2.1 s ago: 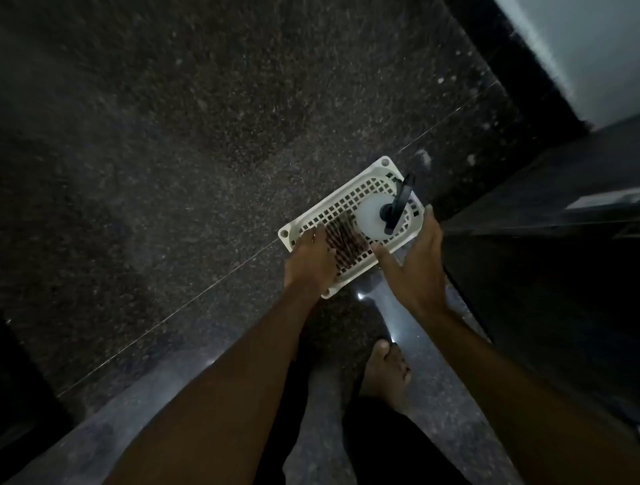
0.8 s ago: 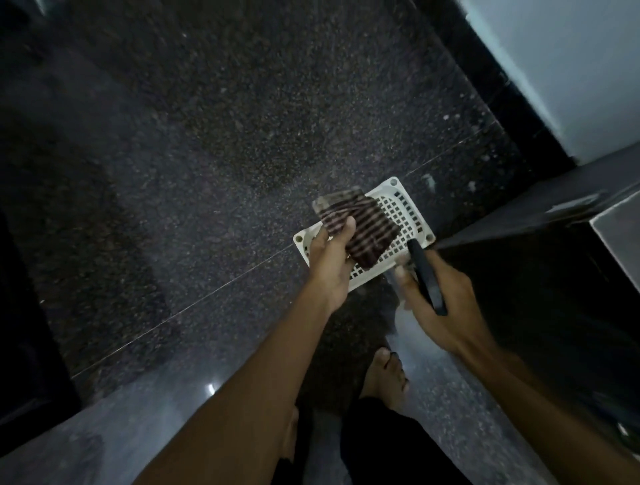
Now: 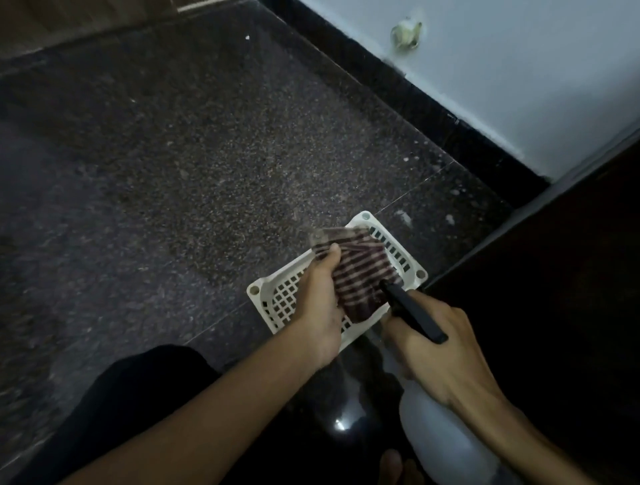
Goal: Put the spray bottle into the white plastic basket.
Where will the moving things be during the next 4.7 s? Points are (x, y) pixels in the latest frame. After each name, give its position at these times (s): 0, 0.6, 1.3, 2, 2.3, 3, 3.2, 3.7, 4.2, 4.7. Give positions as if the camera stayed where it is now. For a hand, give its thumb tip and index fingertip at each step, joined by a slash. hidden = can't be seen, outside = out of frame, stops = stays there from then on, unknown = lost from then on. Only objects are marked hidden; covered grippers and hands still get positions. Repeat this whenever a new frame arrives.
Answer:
white spray bottle with black trigger: (432, 405) (424, 410) (418, 402) (412, 406) (409, 407) (414, 396) (411, 400) (403, 413) (406, 404) (410, 399)
brown checkered rag: (358, 272) (353, 275) (349, 274) (351, 275) (352, 276) (347, 274) stops
left hand: (341, 246)/(357, 248) (338, 251)/(350, 255) (334, 252)/(347, 257) (335, 253)/(348, 257) (335, 253)/(348, 257) (332, 251)/(347, 256) (328, 249)/(345, 254) (326, 249)/(342, 255) (325, 252)/(340, 255) (324, 253)/(337, 258)
right hand: (392, 313)/(400, 330) (383, 314)/(398, 338) (381, 309)/(396, 335) (371, 314)/(386, 339) (366, 312)/(385, 344) (376, 300)/(394, 333) (373, 309)/(393, 338) (357, 319)/(374, 349) (366, 308)/(384, 338) (372, 302)/(387, 334)

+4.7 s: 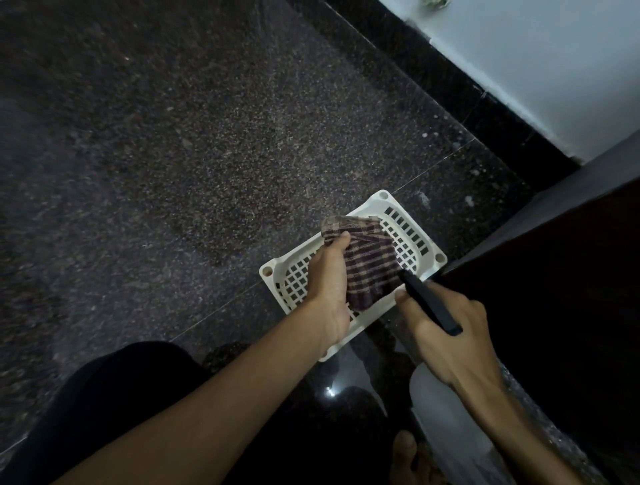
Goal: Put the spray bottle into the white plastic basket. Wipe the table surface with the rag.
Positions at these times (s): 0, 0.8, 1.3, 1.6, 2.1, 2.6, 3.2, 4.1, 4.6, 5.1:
white spray bottle with black trigger: (437, 388) (386, 229) (401, 217) stops
brown checkered rag: (367, 261) (316, 257) (333, 258) (365, 276) (400, 282) hidden hidden outside outside outside
left hand: (346, 235)/(359, 241) (303, 231)/(314, 237) (321, 226)/(330, 233) (362, 238)/(372, 250) (394, 217)/(410, 248) unknown
right hand: (400, 289)/(415, 323) (393, 184)/(390, 181) (386, 225)/(418, 197) (401, 250)/(366, 254) (429, 268)/(397, 266) unknown

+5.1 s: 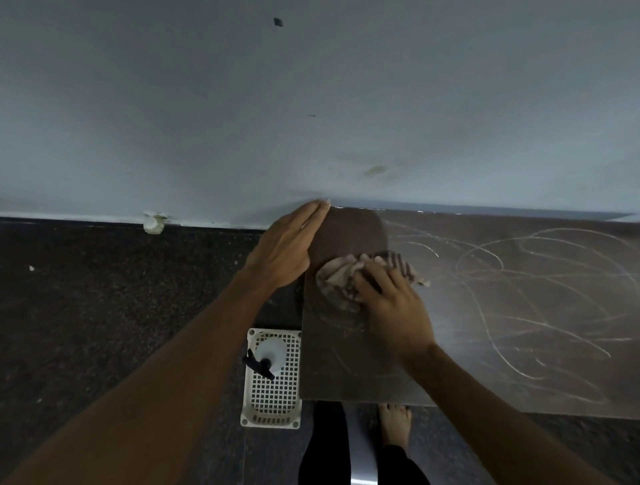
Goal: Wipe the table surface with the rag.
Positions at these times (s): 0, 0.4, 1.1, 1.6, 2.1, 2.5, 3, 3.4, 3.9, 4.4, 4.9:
brown checkered rag: (362, 278) (340, 271) (331, 314) (364, 314) (367, 378) (327, 374) (380, 348) (388, 381) (381, 368) (403, 286) (404, 337)
left hand: (293, 241)/(321, 200) (320, 227)/(326, 201) (339, 249)/(343, 214) (344, 281)/(341, 216) (358, 307)/(348, 241) (358, 312)/(349, 240) (352, 316)/(349, 239) stops
right hand: (366, 313)/(360, 276) (311, 294)/(304, 267) (321, 345)/(315, 315) (366, 345)/(363, 311) (367, 407)/(363, 375) (317, 393)/(314, 372) (371, 372)/(373, 342) (388, 402)/(387, 375) (375, 398)/(373, 365) (402, 303)/(405, 278) (412, 363)/(409, 335)

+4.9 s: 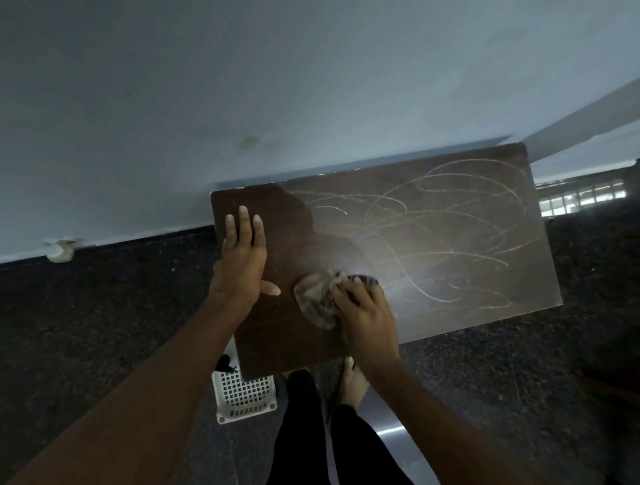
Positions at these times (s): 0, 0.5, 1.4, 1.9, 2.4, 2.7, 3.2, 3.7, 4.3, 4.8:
brown checkered rag: (330, 297) (302, 238) (308, 193) (250, 198) (331, 181) (336, 189) (349, 234) (361, 277) (363, 187) (370, 317)
left hand: (278, 291)/(254, 215) (278, 293)/(254, 215) (280, 291)/(253, 213) (271, 283)/(239, 222) (283, 291)/(244, 213) (283, 297)/(251, 206) (289, 301)/(255, 208) stops
right hand: (342, 318)/(334, 294) (305, 256)/(297, 226) (317, 204)/(318, 180) (235, 211)/(241, 187) (345, 189)/(338, 168) (345, 201)/(339, 176) (367, 251)/(358, 227) (373, 298)/(365, 269) (376, 190)/(372, 172) (380, 334)/(377, 309)

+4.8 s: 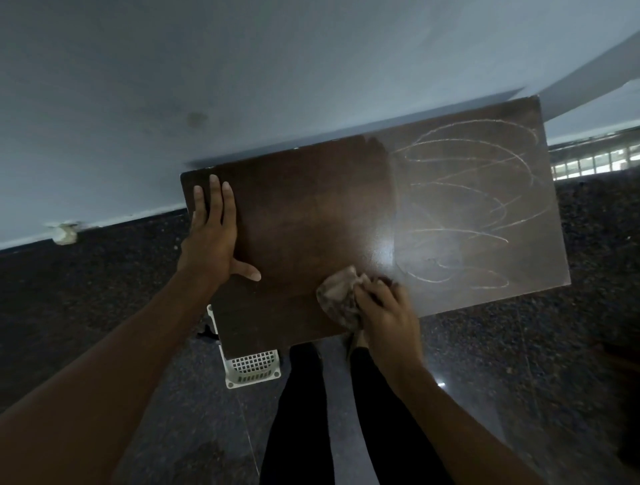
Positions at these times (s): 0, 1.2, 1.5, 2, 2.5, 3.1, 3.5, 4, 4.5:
brown checkered rag: (352, 298) (235, 354) (378, 299) (267, 335) (397, 259) (405, 260) (381, 318) (299, 328) (306, 235)
left hand: (264, 283)/(225, 187) (259, 282)/(220, 187) (261, 283)/(223, 188) (262, 284)/(226, 187) (280, 290)/(238, 191) (284, 287)/(237, 189) (284, 286)/(236, 189) (263, 282)/(233, 186) (242, 286)/(226, 187)
right hand: (363, 315)/(359, 290) (242, 361)/(235, 344) (390, 320)/(390, 294) (278, 348)/(274, 326) (405, 279)/(407, 254) (417, 280)/(415, 256) (393, 342)/(388, 313) (301, 341)/(296, 322) (313, 267)/(310, 234)

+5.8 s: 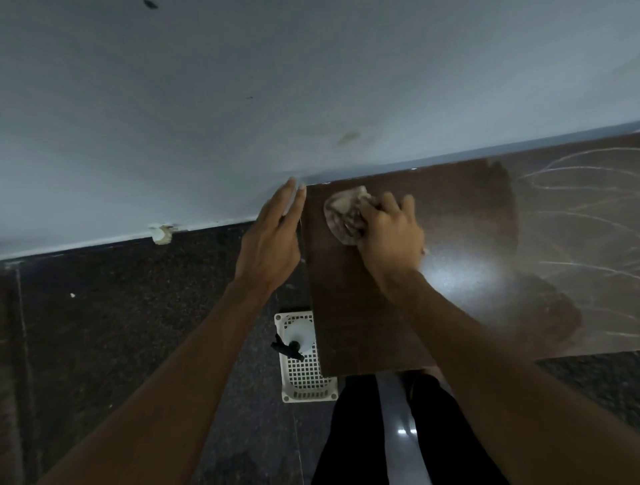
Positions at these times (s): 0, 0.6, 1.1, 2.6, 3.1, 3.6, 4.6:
brown checkered rag: (356, 215) (433, 275) (418, 226) (480, 189) (480, 247) (498, 198) (470, 279)
left hand: (290, 224)/(299, 187) (371, 253)/(347, 189) (355, 306)/(347, 200) (369, 310)/(346, 201) (361, 312)/(346, 199) (354, 317)/(350, 203) (354, 306)/(351, 204)
right hand: (362, 235)/(365, 205) (454, 297)/(444, 268) (437, 248)/(430, 218) (494, 204)/(490, 174) (488, 273)/(487, 239) (518, 208)/(510, 185) (479, 300)/(471, 271)

